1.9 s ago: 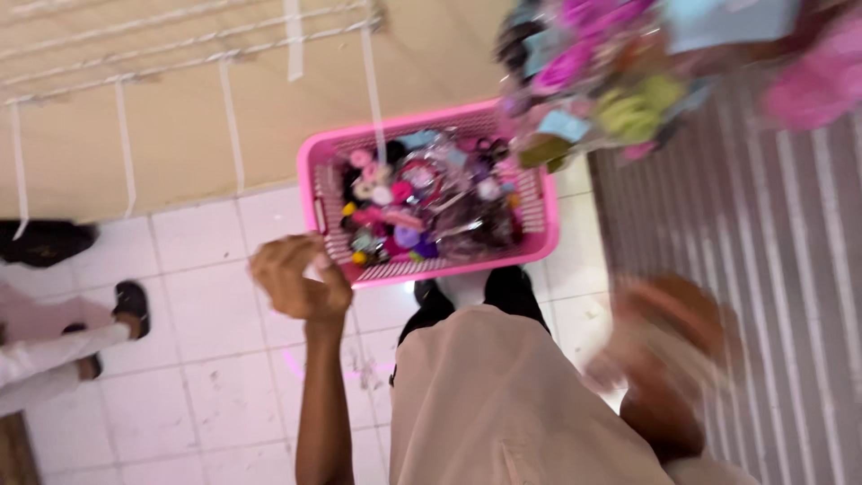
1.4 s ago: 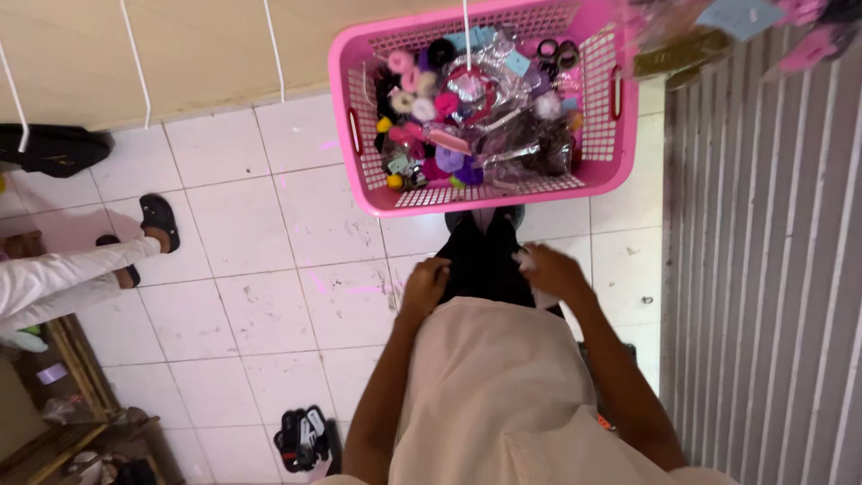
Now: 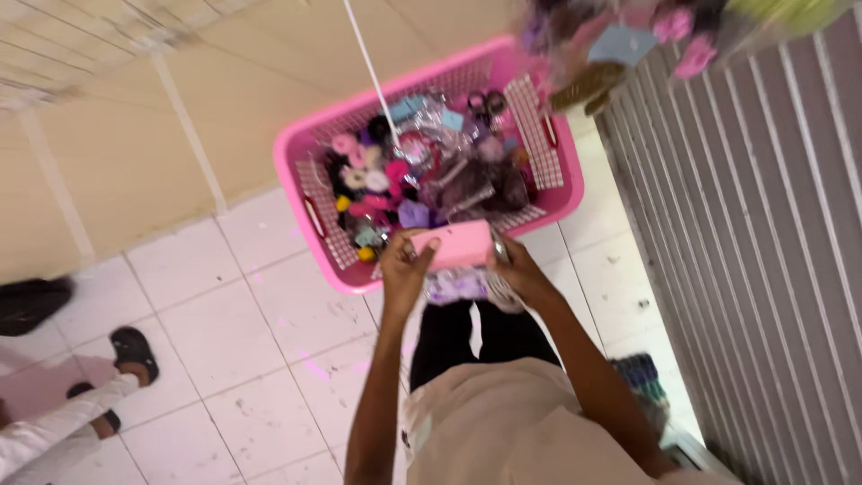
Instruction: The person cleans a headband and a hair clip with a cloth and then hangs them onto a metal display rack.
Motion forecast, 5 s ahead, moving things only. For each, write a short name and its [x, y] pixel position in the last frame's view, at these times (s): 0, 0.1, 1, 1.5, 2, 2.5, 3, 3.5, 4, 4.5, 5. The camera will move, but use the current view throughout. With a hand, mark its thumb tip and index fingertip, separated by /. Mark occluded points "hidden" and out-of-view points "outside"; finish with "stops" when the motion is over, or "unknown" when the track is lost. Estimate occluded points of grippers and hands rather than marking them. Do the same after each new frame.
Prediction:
white cleaning cloth: [502, 280] [514, 306] [672, 310] [822, 313] [763, 299] outside [726, 312] outside [836, 313] [760, 323] [818, 260]
purple flower hair clip in bag with pink card: [455, 265] [464, 275] [605, 276] [736, 285] [680, 261] [659, 205] [718, 191] [729, 216] [748, 199] [781, 188] [685, 230]
left hand: [436, 240]/[423, 228] [439, 249]/[419, 221] [600, 264]/[599, 257] [768, 282]/[751, 245] [693, 242]/[683, 242] [640, 194]/[638, 158] [673, 253]/[683, 216] [706, 258]/[734, 203] [711, 268]/[741, 218] [713, 276]/[797, 165] [711, 274]/[709, 206]
right hand: [485, 254]/[483, 234] [498, 269]/[489, 255] [655, 274]/[646, 258] [788, 273]/[780, 268] [748, 253]/[732, 241] outside [728, 291]/[741, 276] [845, 344]/[800, 240] [819, 317]/[776, 259] [768, 275]/[747, 238] [810, 259]/[787, 222]

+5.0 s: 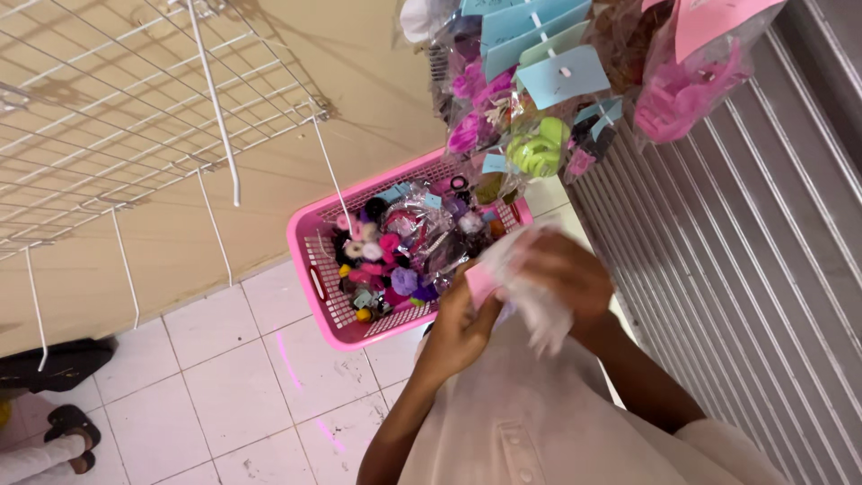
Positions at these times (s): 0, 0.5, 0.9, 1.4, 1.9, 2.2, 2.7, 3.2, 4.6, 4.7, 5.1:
white cleaning cloth: [533, 296] [503, 330] [540, 280] [502, 286] [485, 309] [466, 299] [490, 240] [455, 287] [483, 313] [495, 293] [515, 271]
purple flower hair clip in bag with pink card: [490, 283] [493, 262] [477, 282] [471, 251] [460, 247] [438, 244] [431, 265] [437, 244] [427, 294] [421, 283] [435, 276]
left hand: [508, 311]/[503, 267] [482, 305]/[487, 277] [453, 276]/[469, 285] [426, 261]/[453, 264] [412, 272]/[449, 267] [393, 273]/[430, 274] [401, 270]/[417, 257] [403, 284]/[427, 272] [374, 328]/[391, 258] [366, 318]/[380, 251] [386, 326]/[379, 269]
right hand: [531, 296]/[514, 275] [508, 308]/[496, 292] [518, 286]/[517, 246] [472, 297]/[472, 272] [463, 299]/[461, 287] [450, 296]/[450, 274] [517, 263]/[489, 221] [467, 306]/[452, 280] [459, 309]/[463, 291] [471, 287]/[473, 264] [483, 279]/[477, 261]

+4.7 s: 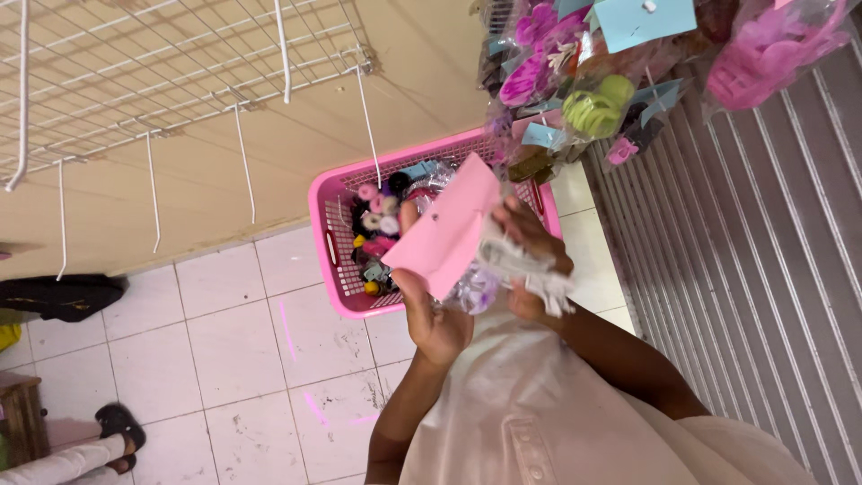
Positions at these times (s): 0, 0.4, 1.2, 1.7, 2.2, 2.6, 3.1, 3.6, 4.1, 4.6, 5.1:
white cleaning cloth: [523, 269] [546, 250] [528, 236] [494, 287] [557, 236] [502, 277] [425, 309] [464, 291] [532, 271] outside outside
purple flower hair clip in bag with pink card: [454, 245] [466, 240] [446, 226] [448, 187] [489, 204] [450, 216] [413, 200] [457, 212] [536, 202] outside outside
left hand: [395, 272]/[414, 209] [413, 285]/[410, 229] [381, 243]/[420, 196] [366, 196]/[425, 148] [409, 201]/[434, 173] [406, 272]/[390, 207] [374, 242]/[393, 224] [439, 257]/[450, 233] [532, 261]/[548, 226] outside unknown
right hand: [498, 261]/[504, 237] [511, 254]/[508, 236] [495, 266]/[501, 251] [504, 288]/[501, 249] [527, 266]/[507, 225] [501, 299]/[511, 252] [426, 286]/[425, 280] [460, 288]/[466, 271] [540, 252]/[549, 224] [839, 96]/[810, 61] outside

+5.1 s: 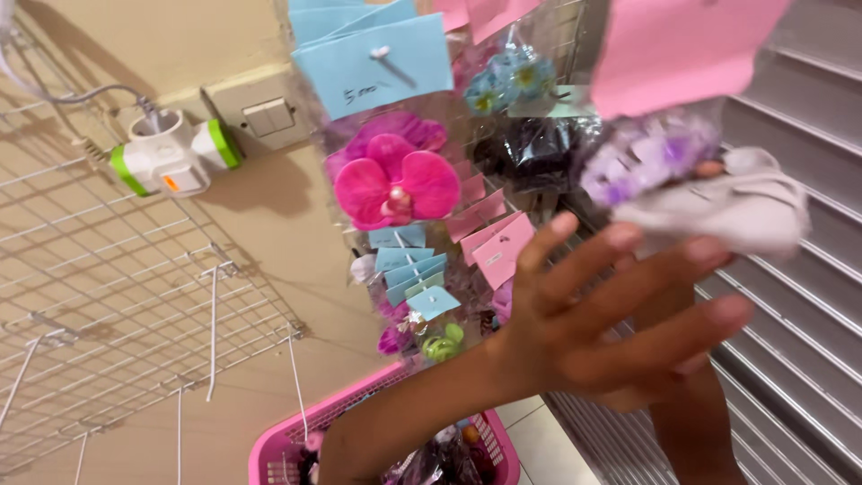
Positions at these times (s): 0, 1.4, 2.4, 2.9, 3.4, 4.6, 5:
white cleaning cloth: [725, 213] [663, 101] [580, 447] outside outside outside outside
purple flower hair clip in bag with pink card: [667, 101] [572, 32] [563, 72] hidden hidden hidden hidden
bunch of bagged headbands with thick black one: hidden hidden hidden hidden [399, 411] [417, 469] [415, 461]
left hand: [711, 295]/[678, 197] [678, 71]/[628, 1] [462, 457]/[459, 444] outside outside outside/[429, 460] [410, 473]/[408, 459]
right hand: [684, 184]/[649, 157] [665, 107]/[625, 65] [555, 361]/[534, 352] outside outside outside outside

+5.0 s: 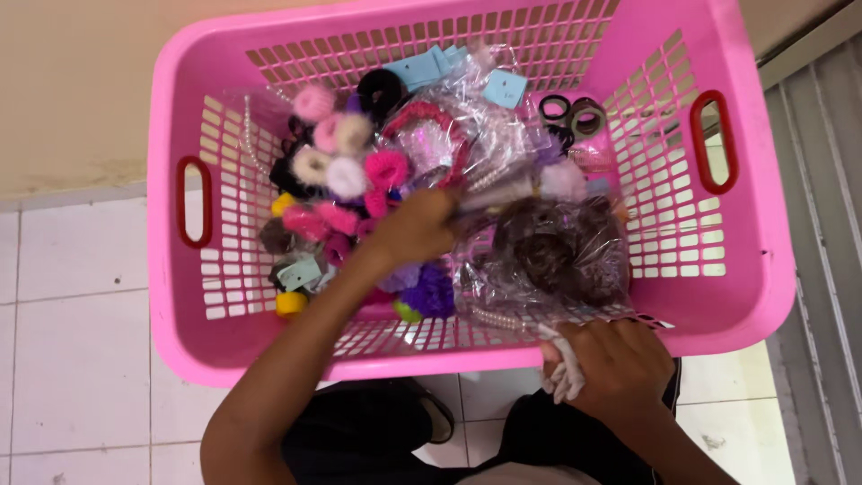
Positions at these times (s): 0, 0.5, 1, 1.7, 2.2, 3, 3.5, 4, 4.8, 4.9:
white cleaning cloth: [562, 364] [573, 200] [559, 166] [484, 170] [489, 194] [491, 164] [518, 183] [447, 214] [507, 180] [511, 183]
bunch of bagged headbands with thick black one: [492, 199] [465, 182] [449, 177] [392, 193] [390, 186] [356, 187] [353, 199] [341, 200] [340, 207] [344, 210]
black toothed headband in clear bag: hidden hidden hidden hidden hidden [461, 61] [491, 84] [427, 139] hidden hidden
left hand: [460, 225]/[465, 203] [422, 191]/[414, 181] [407, 188]/[400, 175] [382, 172]/[385, 129] [389, 170]/[383, 144] [366, 174]/[353, 145] [361, 184]/[355, 148] [352, 190]/[361, 151] [358, 191]/[370, 152] [361, 192]/[372, 152]
right hand: [547, 337]/[563, 326] [532, 175]/[559, 137] [517, 110]/[541, 108] [424, 121]/[432, 124] [460, 178]/[446, 144] [473, 126]/[477, 112] [484, 146]/[507, 131] [423, 190]/[397, 149] [487, 148]/[474, 106] [488, 151]/[475, 112]

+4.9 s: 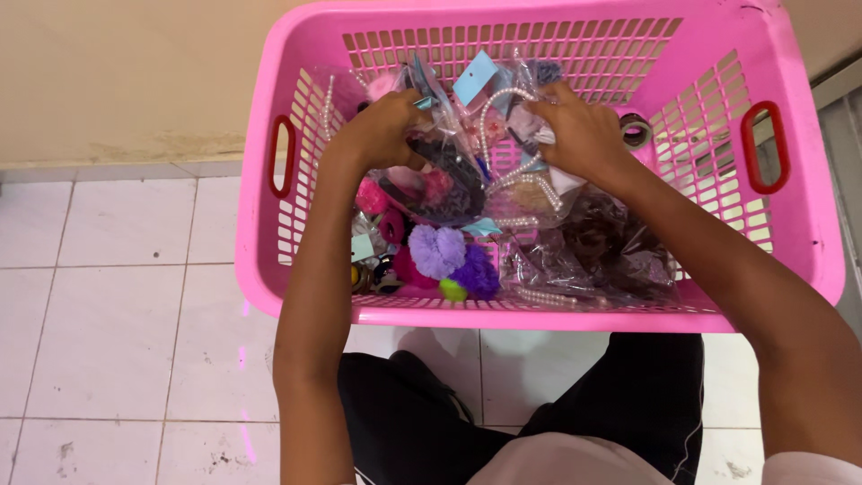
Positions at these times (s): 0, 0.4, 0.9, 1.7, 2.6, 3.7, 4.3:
white cleaning cloth: [563, 172] [580, 171] [603, 138] [647, 368] hidden hidden hidden
bunch of bagged headbands with thick black one: [436, 172] [453, 167] [461, 170] hidden hidden hidden hidden
pearl headband in bag with blue card: [512, 132] [525, 119] [549, 96] [582, 254] hidden hidden hidden
left hand: [421, 173]/[433, 135] [428, 171]/[437, 129] [436, 192]/[453, 150] [497, 160]/[513, 171] unknown
right hand: [542, 141]/[532, 103] [548, 147]/[580, 126] [585, 95]/[597, 74] [672, 288]/[635, 256] unknown

